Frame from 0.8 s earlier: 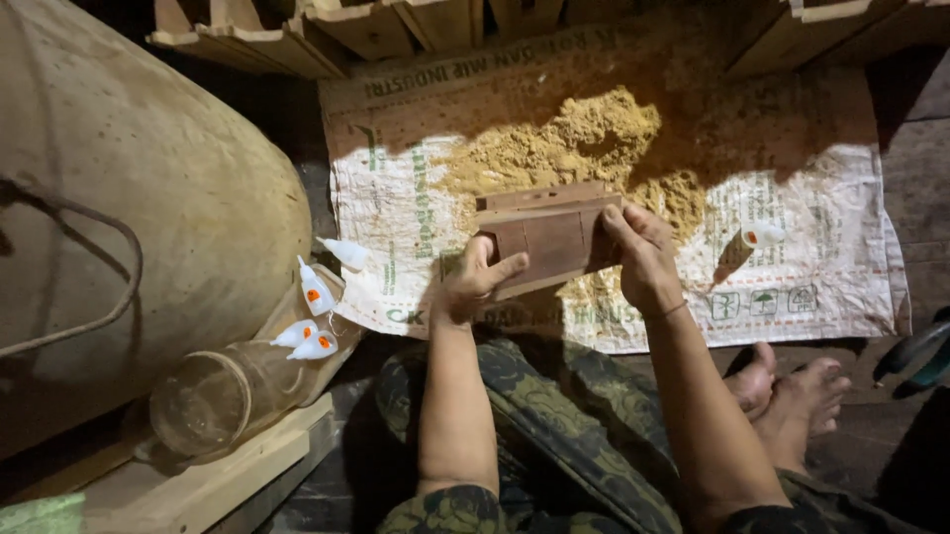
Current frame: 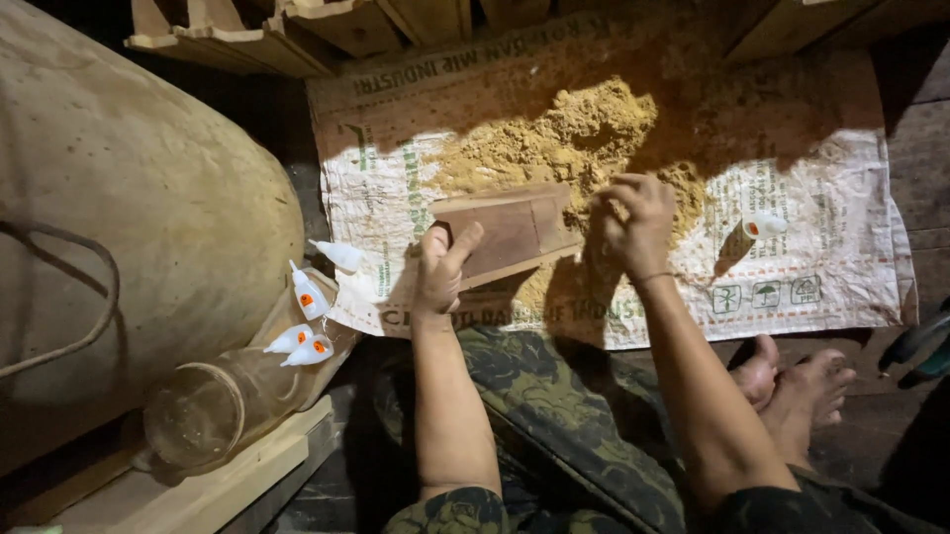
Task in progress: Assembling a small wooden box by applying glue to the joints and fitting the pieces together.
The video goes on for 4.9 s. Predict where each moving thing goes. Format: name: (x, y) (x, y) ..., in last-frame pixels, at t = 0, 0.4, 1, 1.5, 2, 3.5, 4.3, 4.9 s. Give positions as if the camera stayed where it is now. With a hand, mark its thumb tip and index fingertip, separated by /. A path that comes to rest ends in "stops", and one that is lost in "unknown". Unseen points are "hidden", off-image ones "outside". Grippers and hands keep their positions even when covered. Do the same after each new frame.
small wooden box: (505, 234) (526, 247) (531, 247) (531, 248) (533, 249) stops
left hand: (471, 228)/(459, 251) (491, 245)/(487, 259) (497, 246)/(492, 261) (506, 246)/(495, 269) (508, 244)/(492, 269) (511, 242)/(484, 272) (514, 244)/(488, 270) (511, 248)/(505, 257)
right hand: (597, 203)/(601, 201) (586, 236)/(593, 217) (590, 226)/(596, 207) (598, 225)/(600, 207) (597, 234)/(598, 192) (637, 215)/(640, 217) (585, 218)/(593, 189) (638, 214)/(641, 219)

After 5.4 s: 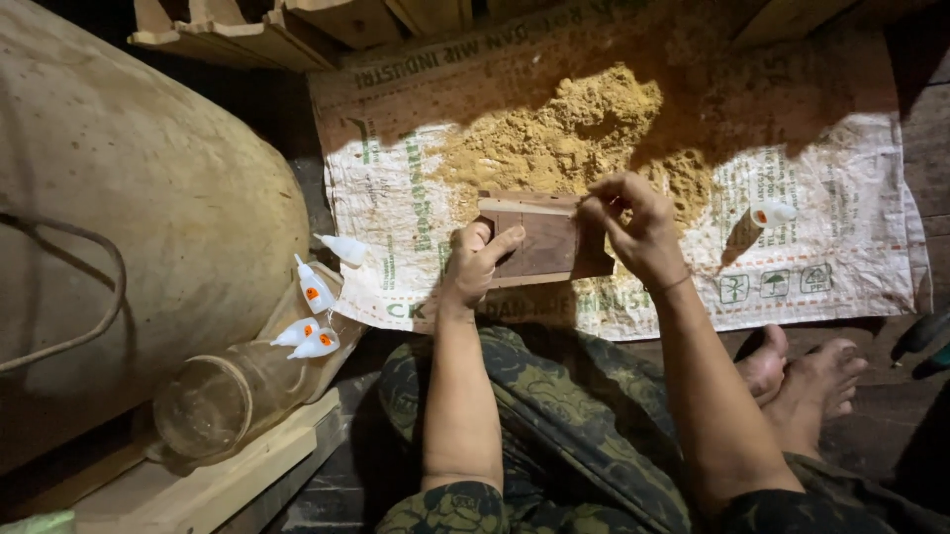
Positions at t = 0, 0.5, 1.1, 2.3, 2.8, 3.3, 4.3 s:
left hand: (504, 238)/(510, 239) (515, 232)/(497, 257) (535, 253)/(501, 265) (531, 249)/(512, 253) (541, 255)/(527, 258) (548, 255)/(513, 270) (543, 251)/(499, 248)
right hand: (584, 204)/(591, 194) (650, 196)/(641, 192) (576, 220)/(590, 209) (642, 202)/(649, 205) (562, 217)/(571, 210) (577, 212)/(576, 192) (659, 194)/(661, 195)

